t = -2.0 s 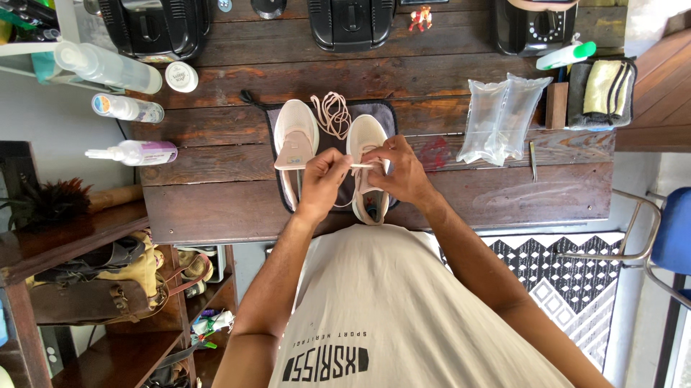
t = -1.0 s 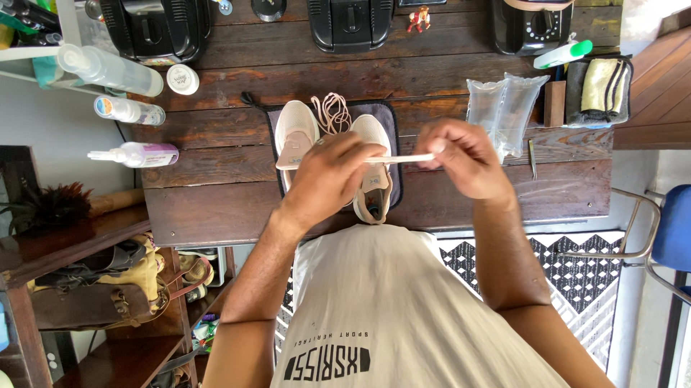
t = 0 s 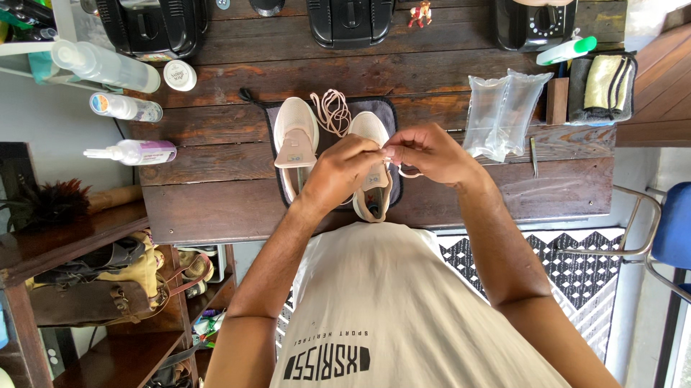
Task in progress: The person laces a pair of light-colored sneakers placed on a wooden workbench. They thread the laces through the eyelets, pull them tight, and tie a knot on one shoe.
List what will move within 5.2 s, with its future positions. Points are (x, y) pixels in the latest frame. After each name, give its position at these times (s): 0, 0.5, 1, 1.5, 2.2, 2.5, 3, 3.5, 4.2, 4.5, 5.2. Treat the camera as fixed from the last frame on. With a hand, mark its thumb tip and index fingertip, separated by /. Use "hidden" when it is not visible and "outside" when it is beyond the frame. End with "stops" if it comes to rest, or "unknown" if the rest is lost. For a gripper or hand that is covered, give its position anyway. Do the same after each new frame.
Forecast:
pale pink shoelace: (389, 157) (375, 156) (375, 157) (375, 159) (375, 158) (373, 157) (374, 157) (374, 157) (372, 158) (372, 157) (352, 166)
left hand: (377, 152)/(383, 159) (379, 175)/(365, 159) (380, 180)/(364, 164) (373, 173)/(367, 165) (370, 172)/(367, 165) (371, 174)/(365, 165) (372, 173)/(367, 163) (372, 173)/(372, 162) (362, 171)/(365, 164) (366, 169)/(368, 163) (293, 144)/(297, 143)
right hand: (385, 154)/(384, 161) (385, 163)/(386, 166) (386, 166)/(388, 167) (382, 166)/(380, 167) (388, 168)/(386, 164) (387, 169)/(380, 169) (385, 165)/(382, 161) (384, 167)/(381, 166) (381, 164)/(377, 159) (381, 165)/(376, 158) (376, 174)/(370, 151)

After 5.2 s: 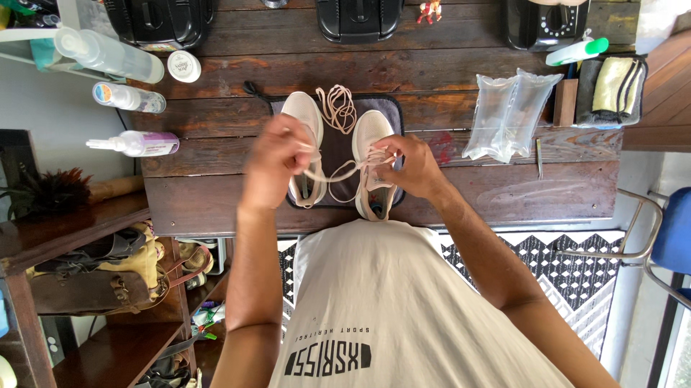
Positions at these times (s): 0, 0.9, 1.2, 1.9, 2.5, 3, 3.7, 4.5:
pale pink shoelace: (356, 164) (377, 157) (376, 154) (378, 155) (367, 162) (352, 166) (351, 159) (375, 164)
left hand: (298, 140)/(302, 139) (367, 168)/(369, 165) (367, 165)/(365, 165) (367, 162)/(366, 172) (359, 159)/(364, 168) (351, 188)/(350, 195) (374, 174)/(377, 163) (382, 173)/(387, 142)
right hand: (379, 172)/(375, 148) (385, 165)/(382, 156) (387, 163)/(382, 159) (393, 159)/(391, 154) (371, 180)/(367, 158) (359, 161)/(356, 157) (363, 165)/(366, 183) (389, 157)/(382, 158)

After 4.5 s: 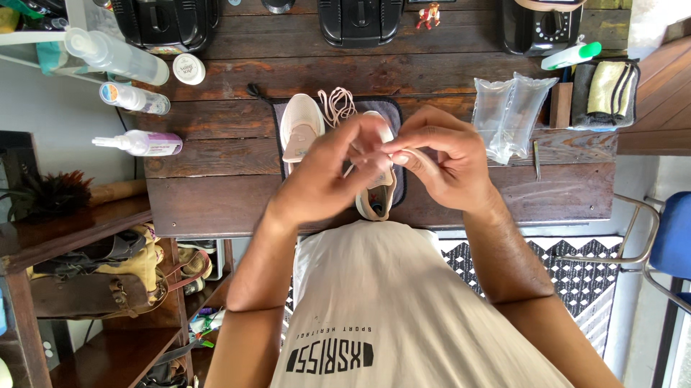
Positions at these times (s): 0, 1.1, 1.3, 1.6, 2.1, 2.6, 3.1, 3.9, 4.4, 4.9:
left hand: (387, 165)/(392, 135) (384, 145)/(396, 136) (375, 135)/(384, 124) (369, 164)/(368, 162) (366, 165)/(365, 168) (369, 162)/(371, 166) (367, 164)/(370, 160) (374, 162)/(376, 157) stops
right hand: (393, 149)/(387, 151) (372, 150)/(382, 162) (382, 153)/(382, 150) (388, 163)/(382, 157) (385, 167)/(382, 158) (386, 166)/(385, 158) (389, 161)/(387, 156) (388, 163)/(385, 155) stops

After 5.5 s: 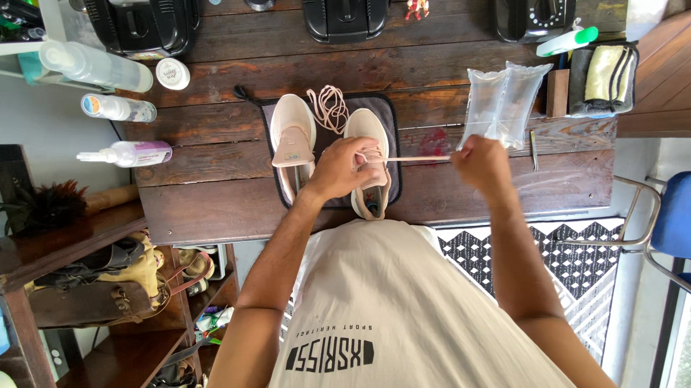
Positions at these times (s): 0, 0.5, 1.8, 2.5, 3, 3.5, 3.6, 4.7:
pale pink shoelace: (387, 158) (368, 155) stops
left hand: (375, 173)/(380, 147) (336, 162)/(333, 127) (357, 147)/(362, 145) (344, 148)/(349, 148) (353, 160)/(357, 151) (346, 160)/(342, 169) (346, 159)/(341, 169) (379, 165)/(360, 150)
right hand: (460, 152)/(465, 153) (391, 152)/(388, 146) (378, 158)/(385, 161) (390, 160)/(397, 162) (419, 153)/(426, 159) (445, 158)/(450, 163) (447, 158)/(450, 163) (385, 156)/(386, 168)

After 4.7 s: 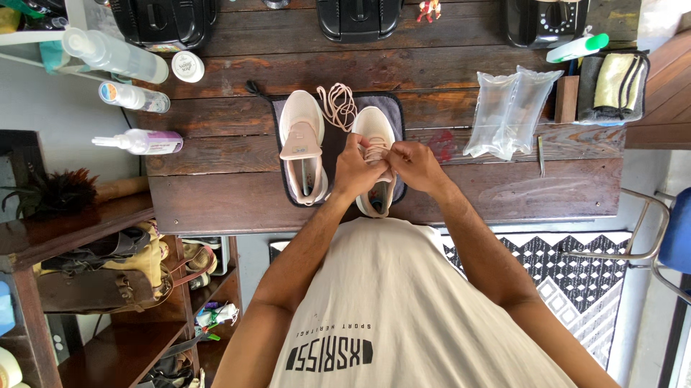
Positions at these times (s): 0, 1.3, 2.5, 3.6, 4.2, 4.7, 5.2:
pale pink shoelace: (377, 151) (356, 158) (375, 157) (370, 149) (370, 151) (368, 155) (384, 154)
left hand: (386, 162)/(368, 147) (345, 158)/(338, 170) (352, 166)/(352, 160) (364, 170)/(359, 166) (357, 172)/(357, 164) (363, 169)/(362, 157) (363, 168)/(364, 158)
right hand: (392, 153)/(393, 166) (350, 141)/(357, 165) (408, 135)/(410, 126) (368, 166)/(368, 162) (363, 174)/(365, 169) (377, 164)/(377, 164) (494, 96)/(490, 104)

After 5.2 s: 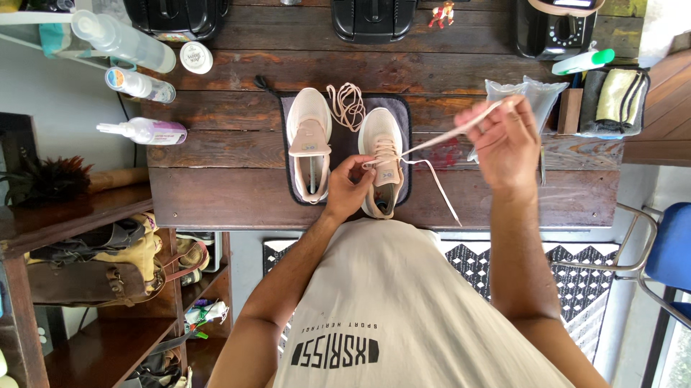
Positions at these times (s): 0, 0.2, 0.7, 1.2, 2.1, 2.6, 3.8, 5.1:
pale pink shoelace: (395, 155) (391, 159) (378, 154) (378, 155) (378, 157) (388, 158) (380, 164) (423, 160)
left hand: (371, 169)/(372, 158) (366, 169)/(364, 162) (368, 157)/(371, 161) (366, 147)/(359, 162) (368, 176)/(363, 171) (374, 174)/(373, 157) (355, 182)/(345, 192) (411, 162)/(418, 159)
right hand: (509, 104)/(504, 111) (461, 122)/(456, 122) (383, 168)/(381, 161) (382, 168)/(386, 163) (390, 164)/(394, 159) (422, 152)/(421, 157) (396, 158)/(394, 150) (468, 160)/(468, 159)

